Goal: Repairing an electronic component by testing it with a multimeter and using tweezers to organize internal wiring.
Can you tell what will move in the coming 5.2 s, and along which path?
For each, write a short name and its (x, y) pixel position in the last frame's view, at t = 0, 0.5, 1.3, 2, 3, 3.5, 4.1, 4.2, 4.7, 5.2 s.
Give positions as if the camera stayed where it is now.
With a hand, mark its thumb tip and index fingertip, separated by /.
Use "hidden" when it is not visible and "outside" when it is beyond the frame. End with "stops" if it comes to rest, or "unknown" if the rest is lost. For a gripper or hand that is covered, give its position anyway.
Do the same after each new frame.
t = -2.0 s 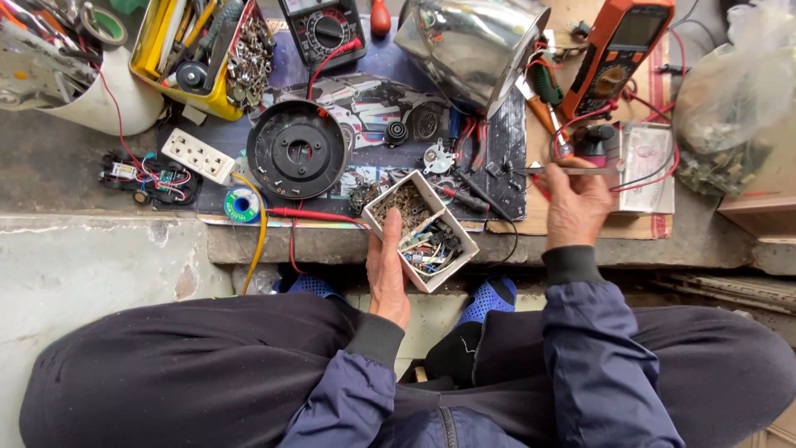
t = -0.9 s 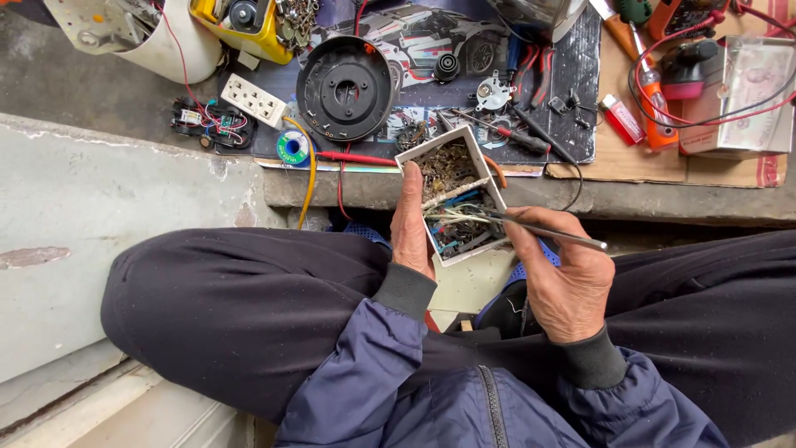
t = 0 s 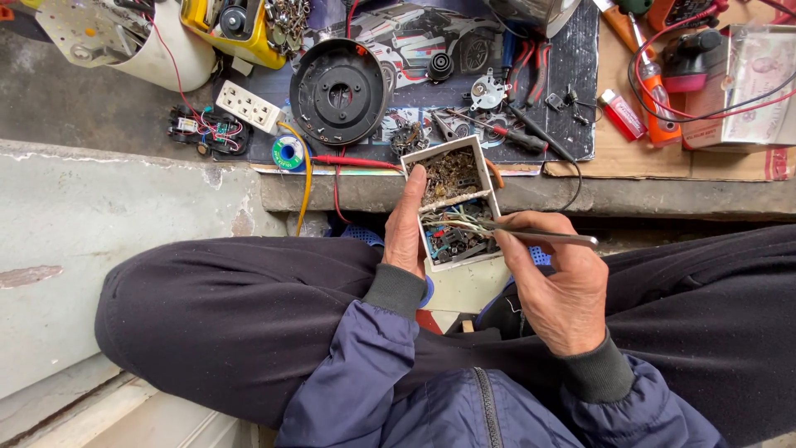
metal tweezers: (535, 235) (504, 241) (488, 238) (473, 248) (509, 239) (485, 241) (498, 247) (499, 246) (486, 245) (508, 240)
left hand: (429, 166)/(420, 166) (429, 170)/(419, 171) (435, 174)/(423, 172) (436, 181)/(426, 172) stops
right hand: (494, 232)/(503, 225) (478, 240)/(479, 230) (465, 243)/(465, 231) (455, 252)/(454, 239) (474, 237)/(478, 230) (458, 242)/(460, 233) (466, 250)/(471, 245) (461, 250)/(469, 245) (456, 248)/(458, 240) (470, 237)/(474, 229)

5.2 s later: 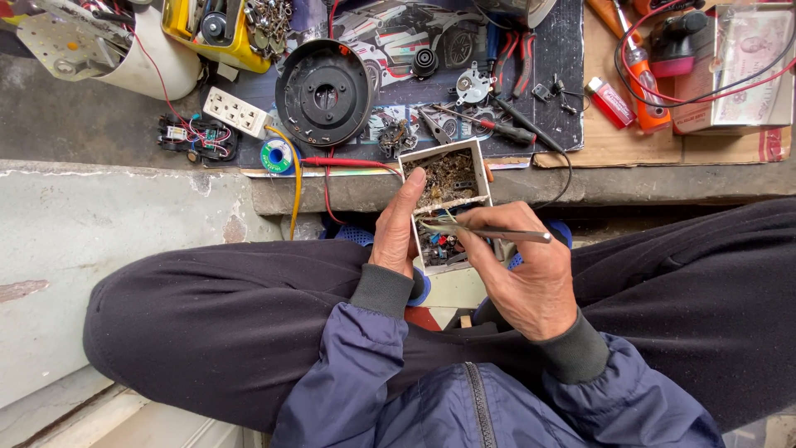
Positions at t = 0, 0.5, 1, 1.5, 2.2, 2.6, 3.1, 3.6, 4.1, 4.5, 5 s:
white divided parts box: (448, 205) (445, 203) (450, 205) (452, 204) (448, 206) (446, 203) (447, 201) (426, 191) (417, 191) stops
metal tweezers: (498, 233) (476, 257) (475, 234) (486, 259) (472, 237) (478, 249) (472, 246) (462, 240) (458, 209) (470, 220) (464, 199)
left hand: (424, 178)/(417, 168) (418, 179)/(436, 168) (430, 179)/(423, 169) (428, 178)/(423, 171) (431, 177)/(416, 170) (424, 179)/(418, 169) (427, 180)/(418, 179) (406, 200)/(402, 202) (409, 215)/(397, 212) stops
right hand: (460, 231)/(463, 223) (449, 254)/(444, 247) (452, 225)/(450, 218) (457, 249)/(451, 243) (447, 229)/(445, 221) (452, 238)/(448, 232) (448, 239)/(447, 231) (443, 231)/(441, 226) (440, 203)/(438, 198) (451, 214)/(453, 208) (444, 192)/(444, 190)

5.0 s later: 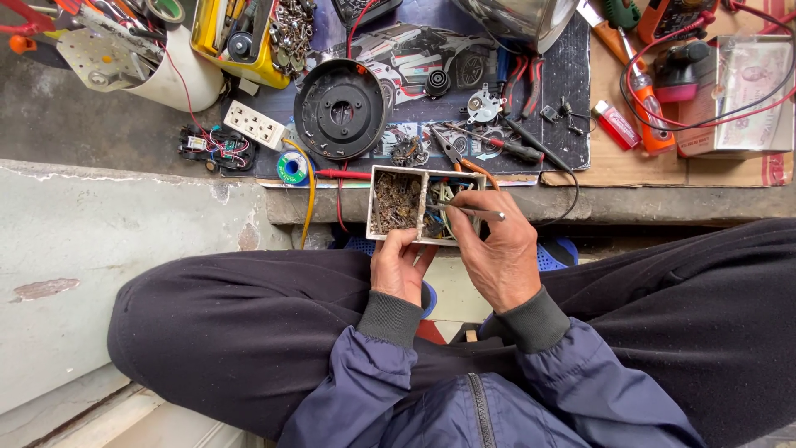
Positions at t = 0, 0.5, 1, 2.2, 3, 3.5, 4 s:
metal tweezers: (471, 212) (495, 227) (484, 236) (508, 216) (469, 255) (478, 230) (489, 229)
right hand: (452, 204)/(452, 202) (471, 223)/(473, 221) (462, 232)/(468, 229) (480, 213)/(488, 207) (449, 244)/(446, 239) (452, 221)/(455, 217) (464, 221)/(468, 219)

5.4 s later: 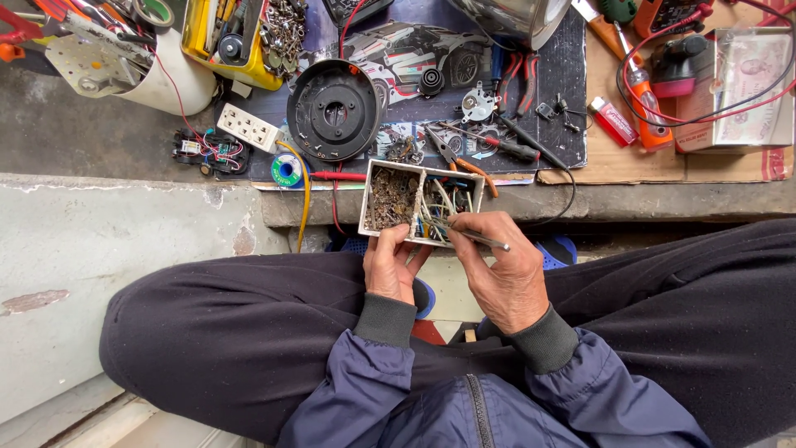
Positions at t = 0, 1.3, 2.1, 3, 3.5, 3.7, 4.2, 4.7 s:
white divided parts box: (420, 204) (425, 208) (415, 206) (400, 210) (389, 209) (386, 200) (407, 179) (449, 182)
metal tweezers: (476, 236) (483, 214) (479, 211) (417, 252) (458, 241) (519, 197) (472, 261) (551, 241)
left hand: (409, 225)/(397, 222) (414, 230)/(400, 218) (408, 233)/(400, 229) (408, 241)/(406, 242) (398, 235)/(400, 235) (391, 236)/(400, 224) (420, 217)/(431, 213) (383, 214)/(384, 177)
right hand: (452, 229)/(453, 226) (463, 202)/(462, 198) (463, 206)/(460, 201) (402, 237)/(393, 235) (430, 230)/(428, 225) (524, 183)/(498, 194) (447, 177)/(459, 188) (495, 144)/(499, 143)

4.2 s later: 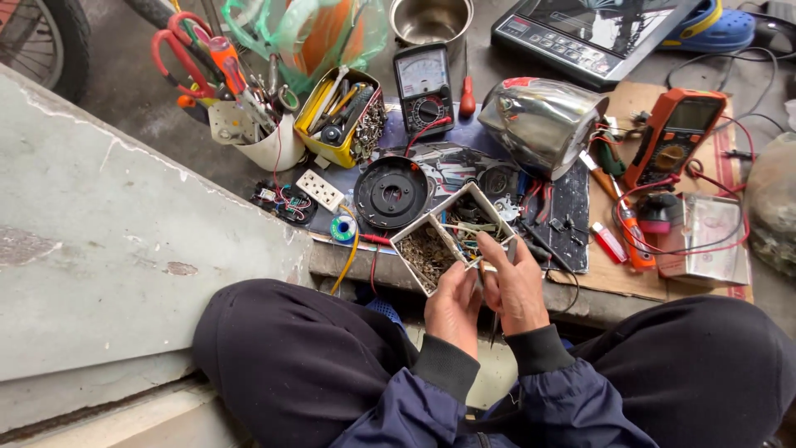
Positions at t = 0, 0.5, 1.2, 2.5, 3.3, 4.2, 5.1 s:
white divided parts box: (453, 239) (489, 244) (512, 139) (477, 184) (473, 182) (481, 190) (484, 191)
metal tweezers: (498, 311) (565, 301) hidden (533, 125) (548, 133) (531, 141) (541, 138)
left hand: (457, 271)/(465, 270) (439, 256)/(435, 234) (501, 109)/(494, 127) (466, 200)/(444, 172) (466, 198)/(440, 169) (474, 205)/(447, 173) (476, 206)/(450, 174)
right hand: (488, 240)/(492, 252) (529, 220)/(530, 222) (694, 74)/(680, 92) (517, 138)/(530, 119) (526, 142)/(532, 125) (509, 151)/(518, 136) (521, 146)/(529, 130)

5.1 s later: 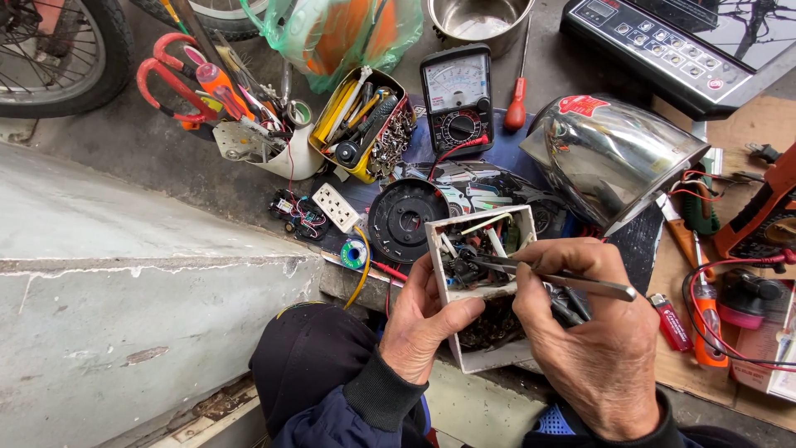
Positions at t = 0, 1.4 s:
right hand: (528, 279)/(540, 266) (510, 285)/(524, 264)

